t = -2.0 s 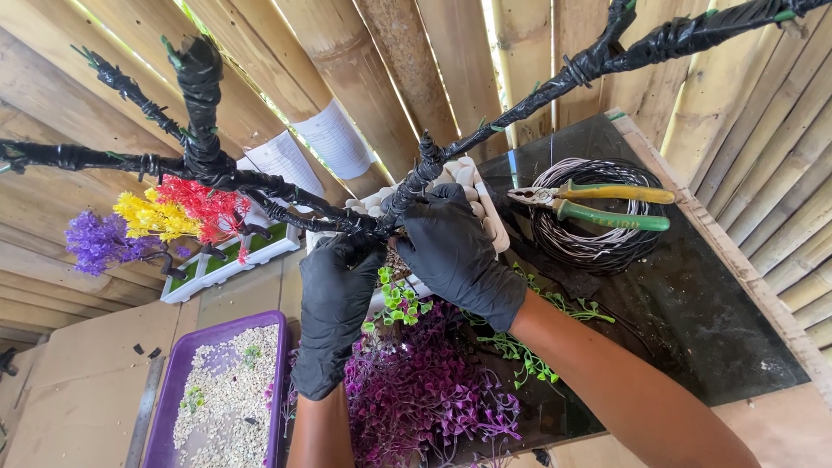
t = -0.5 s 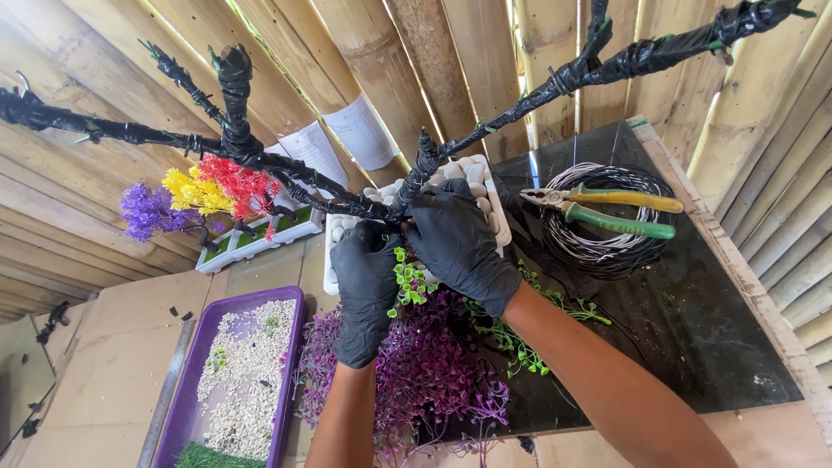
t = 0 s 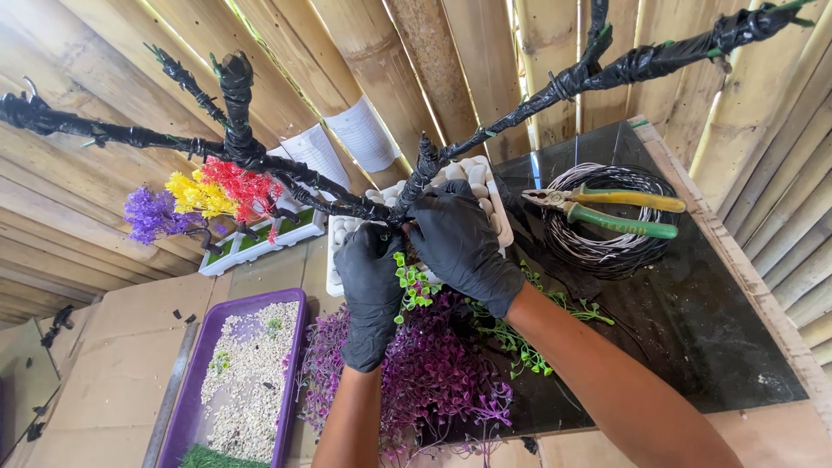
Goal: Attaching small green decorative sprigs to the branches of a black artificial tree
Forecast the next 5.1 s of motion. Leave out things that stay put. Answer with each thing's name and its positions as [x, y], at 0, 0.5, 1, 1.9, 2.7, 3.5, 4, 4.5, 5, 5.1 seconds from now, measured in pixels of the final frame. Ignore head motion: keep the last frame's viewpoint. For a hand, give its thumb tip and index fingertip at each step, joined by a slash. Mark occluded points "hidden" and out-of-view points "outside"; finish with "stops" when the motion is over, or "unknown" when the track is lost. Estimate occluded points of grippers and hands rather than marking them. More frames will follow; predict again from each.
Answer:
green leafy sprig: hidden hidden hidden hidden hidden [530, 288] [490, 325] [458, 363] [481, 220] [462, 208]
left hand: [400, 229]/[391, 237] [398, 244]/[389, 241] [398, 241]/[391, 242] [332, 299]/[326, 287] [482, 441]/[482, 414] [510, 394]/[505, 367] [461, 368]/[461, 358] [449, 365]/[439, 348] [333, 264]/[341, 268] [334, 247]/[338, 243]
right hand: [393, 228]/[409, 218] [387, 226]/[413, 205] [389, 225]/[415, 209] [452, 224]/[459, 189] [596, 333]/[572, 299] [539, 316]/[544, 314] [518, 332]/[508, 297] [457, 360]/[459, 347] [451, 221]/[457, 216] [442, 210]/[451, 201]

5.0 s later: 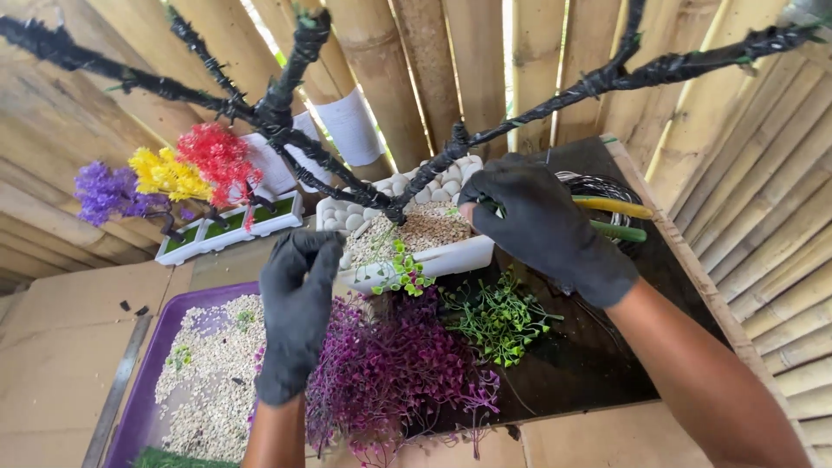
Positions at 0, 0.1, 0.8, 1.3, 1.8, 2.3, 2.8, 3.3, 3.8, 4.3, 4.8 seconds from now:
green leafy sprig: [491, 208] [467, 198] [433, 202] [432, 205] hidden hidden hidden hidden hidden hidden [431, 207]
left hand: [342, 243]/[347, 250] [341, 227]/[345, 224] [369, 217]/[366, 199] [369, 219]/[366, 200] [373, 220]/[373, 197] [378, 223]/[380, 205] [385, 225]/[386, 205] [384, 226]/[387, 206] [379, 228]/[379, 203] [380, 231]/[380, 209] [369, 230]/[365, 207]
right hand: [463, 207]/[467, 203] [447, 199]/[456, 191] [415, 210]/[426, 194] [422, 216]/[432, 195] [421, 215]/[422, 186] [419, 226]/[418, 189] [419, 224]/[410, 191] [418, 227]/[417, 196] [411, 221]/[418, 192] [405, 220]/[414, 194] [455, 205]/[466, 185]

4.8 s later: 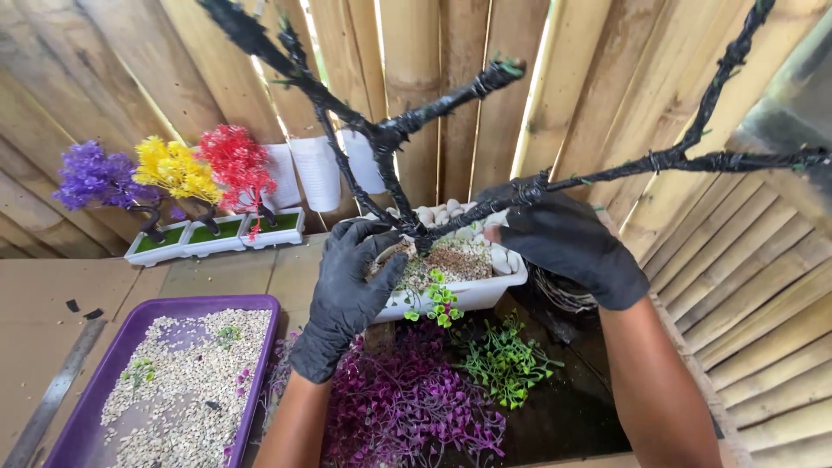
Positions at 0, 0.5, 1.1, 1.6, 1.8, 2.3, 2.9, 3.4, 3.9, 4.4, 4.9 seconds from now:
green leafy sprig: hidden hidden [515, 318] [429, 323] [410, 291] [408, 247] [396, 229] [385, 234] [333, 207] [339, 201] [369, 199]
left hand: [405, 255]/[402, 232] [392, 261]/[390, 237] [383, 295]/[382, 290] [431, 319]/[438, 282] [424, 320]/[384, 234] [369, 291]/[387, 254] [364, 279]/[371, 249] [366, 266]/[371, 248] [360, 240]/[356, 239] [370, 230]/[362, 226] [398, 220]/[391, 229]
right hand: [489, 242]/[499, 225] [524, 380]/[516, 351] [542, 334]/[538, 338] [455, 310]/[451, 316] [436, 278]/[435, 282] [451, 231]/[449, 228] [449, 224]/[441, 226] [427, 252]/[428, 232] [527, 261]/[516, 252] [544, 213]/[551, 204] [479, 221]/[469, 214]

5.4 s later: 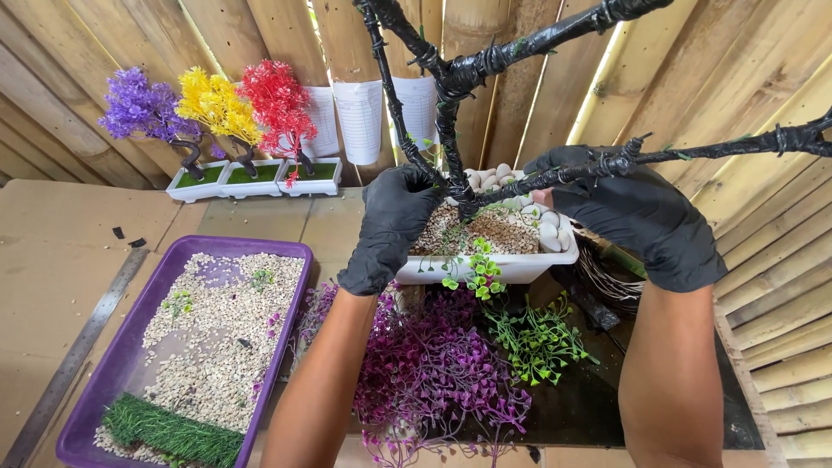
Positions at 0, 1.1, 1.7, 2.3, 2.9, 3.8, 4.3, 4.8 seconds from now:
green leafy sprig: [426, 153] [426, 154] [426, 155] [426, 155] [421, 169] stops
green leafy sprig: hidden hidden hidden hidden hidden hidden [620, 328] [553, 334]
left hand: [448, 184]/[436, 200] [459, 185]/[443, 196] [452, 184]/[433, 208] [441, 193]/[439, 195] [394, 172]/[394, 185] [566, 422]/[580, 373] [544, 401]/[542, 360] [545, 352]/[537, 324]
right hand: [537, 199]/[530, 179] [531, 203]/[519, 158] [506, 216]/[489, 189] [484, 211]/[487, 193] [559, 228]/[569, 210] [590, 373]/[586, 332] [649, 346]/[639, 324] [561, 348]/[559, 331]

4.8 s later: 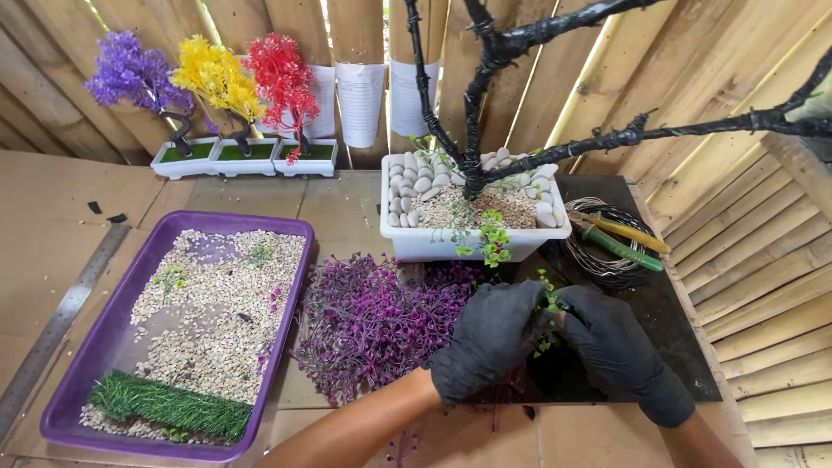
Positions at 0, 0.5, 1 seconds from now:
green leafy sprig: [551, 299] [594, 271] [619, 271]
left hand: [549, 311]/[540, 289] [526, 294]/[518, 294] [546, 299]/[537, 317]
right hand: [556, 314]/[553, 300] [575, 284]/[574, 299] [585, 270]/[579, 257]

